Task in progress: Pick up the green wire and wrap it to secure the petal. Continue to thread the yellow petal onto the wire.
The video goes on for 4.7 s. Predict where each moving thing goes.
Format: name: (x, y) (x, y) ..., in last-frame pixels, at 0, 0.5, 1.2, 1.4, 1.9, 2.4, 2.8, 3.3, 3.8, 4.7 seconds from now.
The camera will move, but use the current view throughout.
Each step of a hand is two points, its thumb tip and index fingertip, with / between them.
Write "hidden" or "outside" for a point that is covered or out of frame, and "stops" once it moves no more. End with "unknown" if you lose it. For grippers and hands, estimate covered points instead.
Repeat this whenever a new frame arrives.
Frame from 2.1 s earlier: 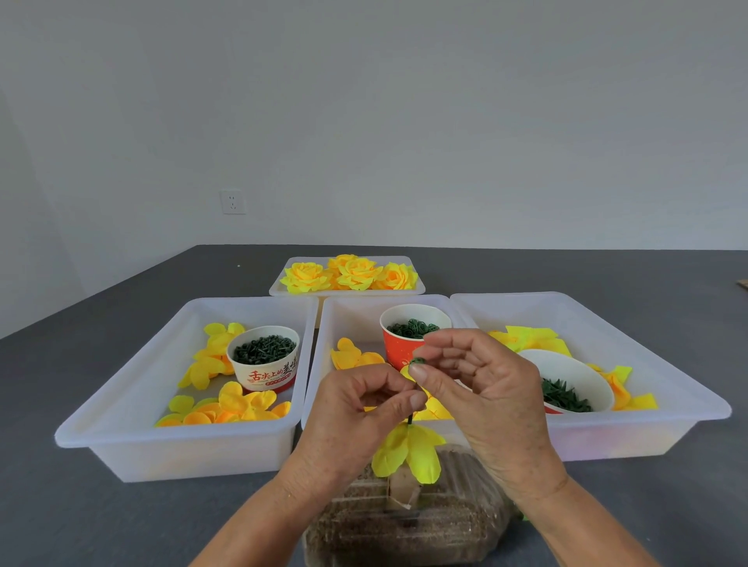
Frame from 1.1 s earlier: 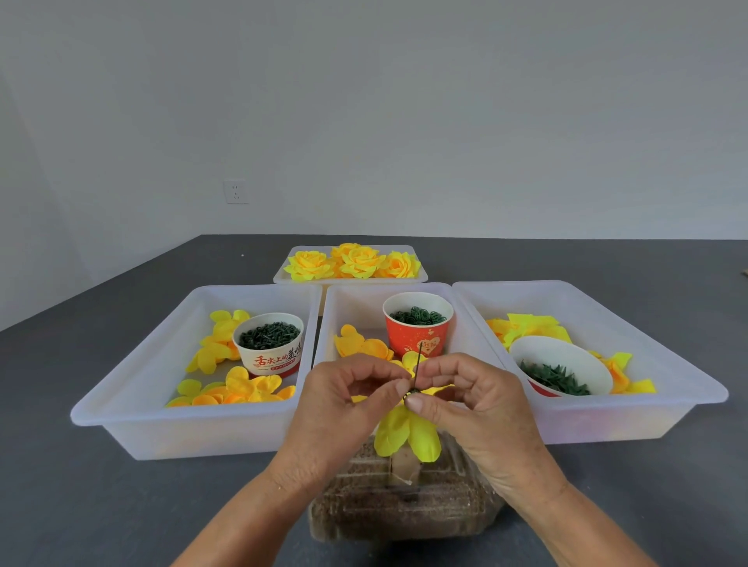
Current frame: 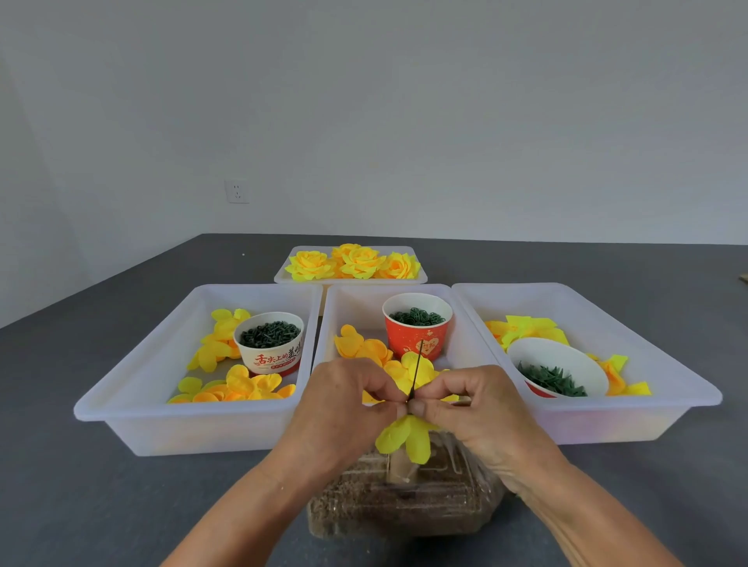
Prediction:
yellow round-lobed fabric petal: (410, 372) (410, 372) (410, 372) (410, 372) (410, 372) (410, 372) (410, 372) (416, 364) (414, 342) (428, 330)
left hand: (405, 399)/(406, 395) (407, 397)/(410, 394) (379, 367)/(383, 374) (384, 373)/(388, 380) (411, 411)/(410, 390) (409, 412)/(413, 407) (387, 332)/(384, 352) (387, 341)/(387, 358) (401, 335)/(389, 339) (391, 319)/(396, 327)
right hand: (399, 406)/(405, 409) (402, 405)/(406, 406) (395, 403)/(397, 401) (392, 405)/(399, 411) (405, 409)/(408, 406) (415, 402)/(413, 397) (412, 362)/(422, 354) (418, 345)/(422, 341) (428, 324)/(427, 323) (440, 328)/(431, 322)

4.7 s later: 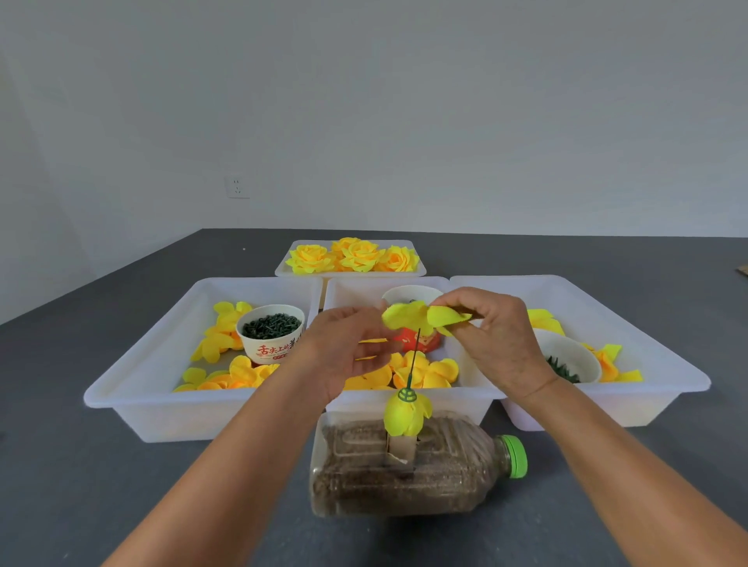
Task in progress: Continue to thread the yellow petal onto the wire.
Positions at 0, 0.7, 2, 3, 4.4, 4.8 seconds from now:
yellow round-lobed fabric petal: (423, 317) (424, 338) (408, 365) (403, 390) (393, 407) (393, 406)
left hand: (389, 308)/(393, 317) (422, 368)/(426, 367) (416, 372)/(414, 365) (396, 414)/(395, 390) (394, 415)/(390, 399) (396, 417)/(393, 396)
right hand: (437, 318)/(428, 311) (427, 333)/(424, 331) (417, 359)/(407, 340) (422, 380)/(406, 359) (426, 391)/(405, 381) (422, 394)/(411, 383)

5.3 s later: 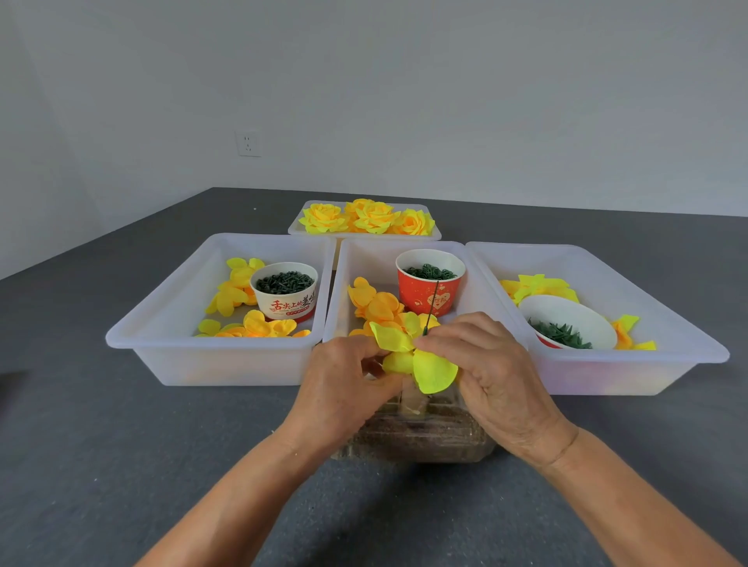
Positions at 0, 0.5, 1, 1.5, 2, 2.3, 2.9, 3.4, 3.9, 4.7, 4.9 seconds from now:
left hand: (413, 372)/(409, 347) (398, 330)/(401, 342) (420, 368)/(397, 298) (399, 343)/(403, 343) (410, 341)/(411, 349) (397, 341)/(404, 351) (402, 338)/(406, 341) (416, 330)/(420, 324) (407, 329)/(421, 326) (407, 346)/(416, 324) (424, 361)/(415, 323)
right hand: (456, 354)/(418, 337) (452, 368)/(412, 336) (436, 365)/(409, 337) (437, 362)/(426, 338) (454, 351)/(427, 343) (453, 348)/(426, 347) (438, 373)/(425, 358) (420, 333)/(417, 334) (423, 334)/(424, 337) (433, 359)/(423, 332) (430, 362)/(426, 338)

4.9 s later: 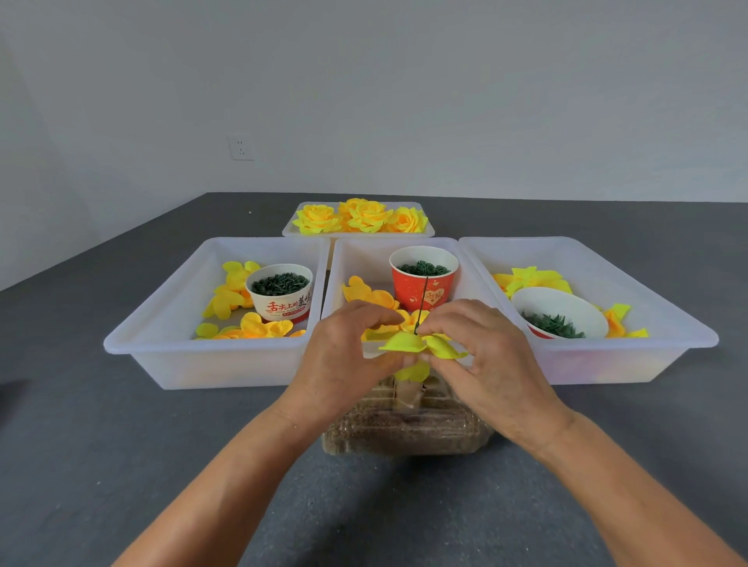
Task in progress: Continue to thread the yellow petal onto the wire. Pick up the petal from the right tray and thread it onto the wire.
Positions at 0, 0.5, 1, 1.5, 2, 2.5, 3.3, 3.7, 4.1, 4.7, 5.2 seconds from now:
yellow round-lobed fabric petal: (414, 319) (414, 319) (414, 319) (414, 319) (414, 319) (414, 319) (414, 319) (417, 314) (428, 284) (431, 242) (426, 241)
left hand: (415, 355)/(406, 319) (421, 357)/(419, 331) (401, 338)/(399, 350) (412, 321)/(411, 337) (421, 335)/(421, 335) (419, 335)/(418, 339) (420, 335)/(412, 341) (421, 336)/(412, 343) (421, 335)/(412, 343) (422, 337)/(417, 344) (422, 335)/(418, 343)
right hand: (421, 356)/(417, 333) (428, 336)/(417, 337) (426, 342)/(416, 338) (445, 346)/(415, 335) (440, 347)/(427, 335) (474, 338)/(452, 325) (419, 312)/(421, 310) (426, 312)/(429, 321) (425, 286)/(455, 289) (430, 255)/(429, 255) (433, 269)/(432, 262)

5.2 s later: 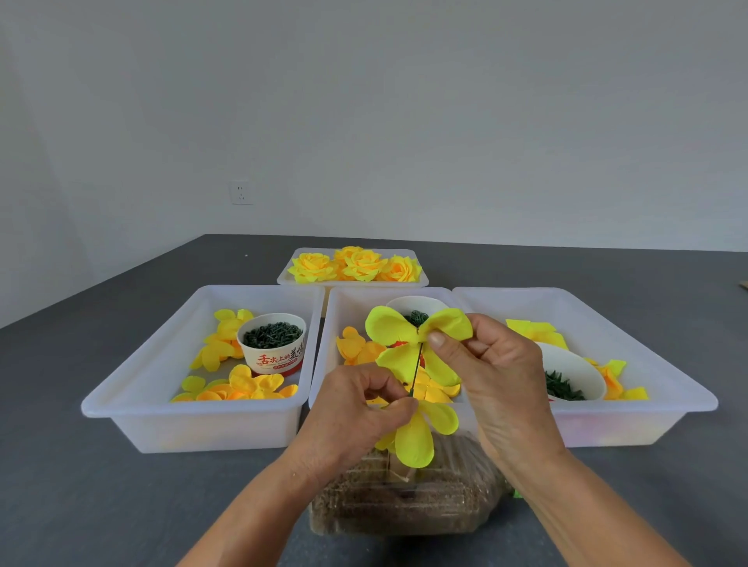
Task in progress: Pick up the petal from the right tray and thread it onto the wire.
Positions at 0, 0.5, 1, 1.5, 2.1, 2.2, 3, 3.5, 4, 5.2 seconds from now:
yellow round-lobed fabric petal: (415, 427) (414, 428) (409, 441) stops
yellow round-lobed fabric petal: (420, 340) (414, 362) (411, 379) (411, 391) (408, 396) (407, 392) (415, 398) (413, 402) (413, 414) (414, 420)
left hand: (417, 400)/(413, 410) (417, 399)/(414, 409) (404, 400)/(416, 398) (359, 389)/(365, 395) (379, 424)/(363, 414) (375, 420)/(361, 413) (385, 392)/(395, 381) (389, 397)/(399, 381) (384, 404)/(399, 393) (411, 426)/(407, 407)
right hand: (427, 335)/(426, 329) (429, 369)/(414, 349) (437, 378)/(414, 361) (441, 386)/(411, 369) (431, 395)/(407, 376) (429, 392)/(412, 372) (439, 392)/(424, 372) (432, 397)/(423, 383) (432, 408)/(419, 398) (425, 414)/(412, 412)

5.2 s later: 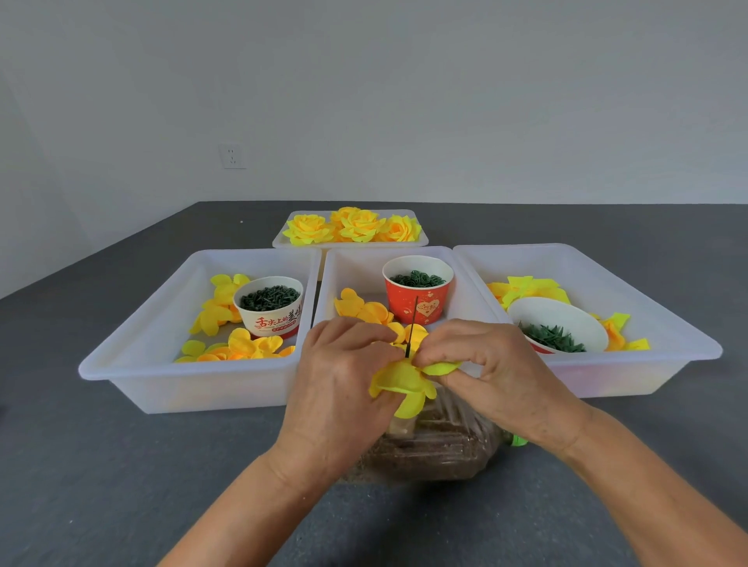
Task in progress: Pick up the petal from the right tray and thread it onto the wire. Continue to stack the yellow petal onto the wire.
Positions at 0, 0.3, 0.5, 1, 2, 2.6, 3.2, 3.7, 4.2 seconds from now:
yellow pointed four-lobed fabric petal: (533, 289) (533, 289) (533, 289) (533, 289) (533, 289) (533, 289) (517, 292) (520, 241) (445, 248)
left hand: (409, 380)/(404, 362) (390, 370)/(399, 360) (381, 366)/(398, 360) (418, 354)/(399, 370) (410, 357)/(410, 356) (414, 360)/(414, 365) (413, 362)/(424, 361) (401, 363)/(420, 348) (387, 266)/(378, 236)
right hand: (423, 368)/(410, 366) (428, 369)/(413, 360) (434, 373)/(414, 366) (433, 387)/(410, 372) (410, 368)/(405, 355) (432, 340)/(429, 336) (522, 302)/(504, 297) (536, 228)/(548, 230) (455, 240)/(466, 231)

